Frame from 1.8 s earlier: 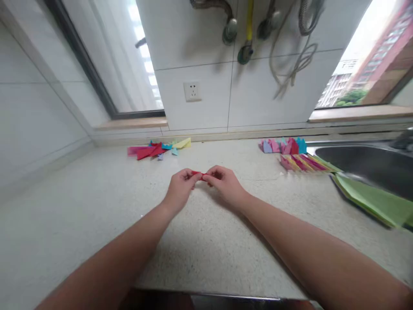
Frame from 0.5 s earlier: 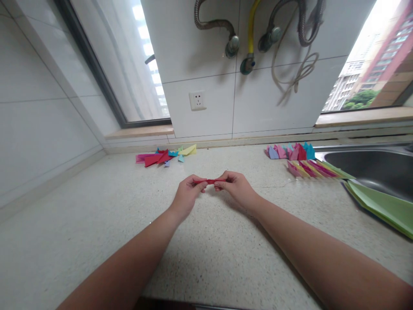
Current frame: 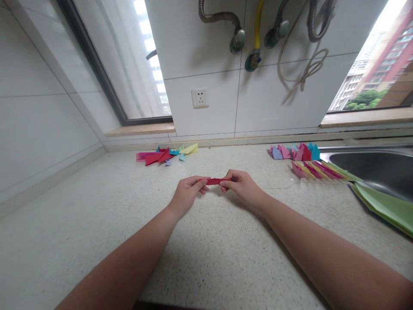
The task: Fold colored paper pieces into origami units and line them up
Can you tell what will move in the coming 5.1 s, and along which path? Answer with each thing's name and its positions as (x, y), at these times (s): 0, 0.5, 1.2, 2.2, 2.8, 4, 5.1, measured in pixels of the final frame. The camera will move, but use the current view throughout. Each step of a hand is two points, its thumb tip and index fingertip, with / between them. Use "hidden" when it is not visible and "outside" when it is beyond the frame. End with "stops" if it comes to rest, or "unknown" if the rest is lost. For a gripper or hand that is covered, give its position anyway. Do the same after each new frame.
red folded origami paper: (214, 182) (214, 185) (217, 185) (216, 187) (215, 188) (218, 188) (220, 197)
left hand: (206, 180)/(209, 179) (212, 188)/(212, 186) (215, 190)/(213, 193) (215, 187)/(216, 188) (213, 185)/(214, 187) (212, 187)/(212, 190) (218, 194)/(217, 196)
right hand: (220, 182)/(225, 186) (219, 185)/(220, 187) (216, 187)/(222, 191) (217, 188)/(216, 191) (216, 188)/(216, 190) (222, 188)/(223, 195) (221, 191)/(226, 195)

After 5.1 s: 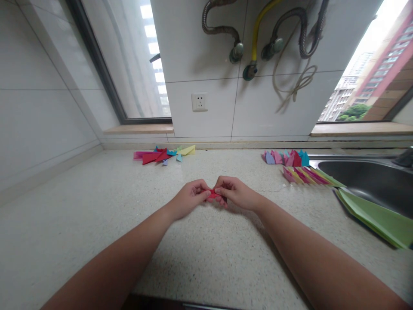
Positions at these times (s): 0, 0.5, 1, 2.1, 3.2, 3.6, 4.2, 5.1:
red folded origami paper: (214, 195) (213, 189) (211, 188) (211, 188) (211, 189) (209, 191) (209, 190) (208, 186)
left hand: (212, 192)/(211, 195) (208, 186)/(210, 186) (208, 189)/(209, 189) (206, 188)/(208, 186) (210, 192)/(212, 192) stops
right hand: (214, 190)/(219, 194) (213, 196)/(212, 188) (213, 190)/(212, 189) (217, 187)/(216, 189) (214, 192)/(213, 192) (214, 193)/(212, 192) (216, 193)/(215, 192) (216, 186)/(214, 188)

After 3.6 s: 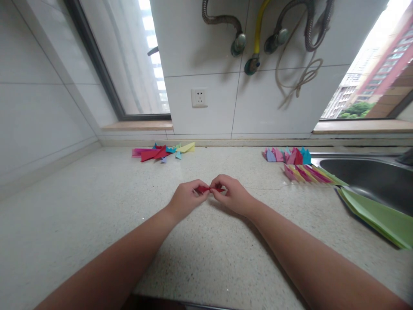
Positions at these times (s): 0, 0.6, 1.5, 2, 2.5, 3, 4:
left hand: (209, 193)/(209, 191) (208, 191)/(208, 188) (209, 188)/(208, 190) (206, 184)/(206, 181) (208, 185)/(208, 180) (207, 185)/(205, 182) (209, 188)/(209, 183)

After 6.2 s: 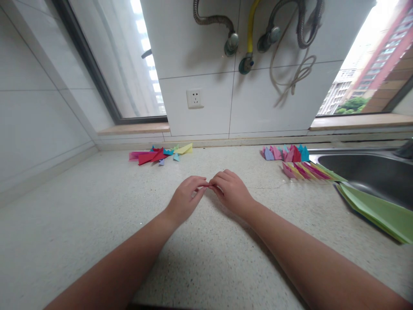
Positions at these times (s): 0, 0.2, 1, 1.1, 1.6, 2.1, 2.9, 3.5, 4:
red folded origami paper: (208, 185) (208, 186) (210, 189) (210, 189) (211, 189) (210, 193) (206, 190) (207, 193) (208, 195)
left hand: (205, 188)/(210, 185) (203, 189)/(208, 188) (202, 190)/(206, 189) (204, 191)/(206, 190) (203, 190)/(207, 190) (203, 194)/(208, 194) (202, 190)/(205, 190) (205, 196)/(207, 194) (204, 194)/(209, 196)
right hand: (210, 186)/(210, 187) (210, 186)/(211, 187) (213, 190)/(212, 190) (213, 190)/(212, 191) (214, 190)/(213, 190) (211, 195)/(210, 196) (208, 190)/(209, 190) (213, 196)/(213, 195) (212, 193)/(211, 197)

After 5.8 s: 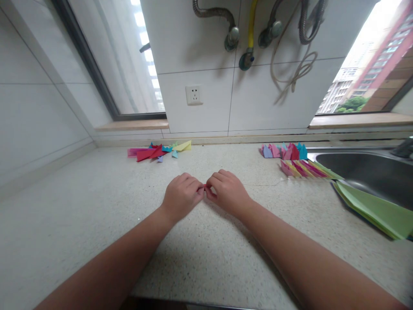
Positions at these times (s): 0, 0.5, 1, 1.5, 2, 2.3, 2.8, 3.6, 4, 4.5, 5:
left hand: (201, 189)/(202, 191) (202, 188)/(202, 193) (203, 190)/(200, 197) (199, 186)/(199, 188) (200, 187)/(201, 188) (202, 187)/(202, 189) (202, 187)/(202, 189) (205, 184)/(204, 179) (204, 189)/(209, 179) (203, 187)/(210, 181) (201, 185)/(208, 178)

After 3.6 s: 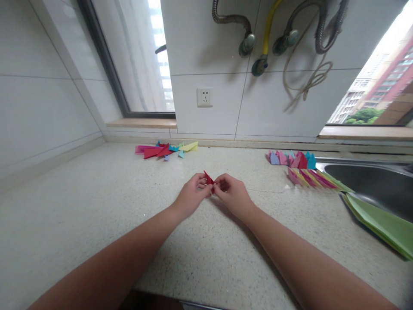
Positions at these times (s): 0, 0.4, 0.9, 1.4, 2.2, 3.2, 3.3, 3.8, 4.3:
left hand: (213, 186)/(211, 180) (211, 190)/(216, 181) (210, 188)/(218, 183) (209, 186)/(216, 180) (206, 180)/(205, 170) (209, 183)/(208, 181) (209, 183)/(208, 181) (206, 178)/(210, 176) (208, 178)/(213, 176)
right hand: (215, 187)/(215, 186) (215, 188)/(214, 187) (213, 188)/(215, 191) (212, 187)/(214, 191) (220, 182)/(218, 182) (217, 185)/(216, 186) (217, 185)/(216, 186) (222, 182)/(218, 184) (218, 181)/(217, 182)

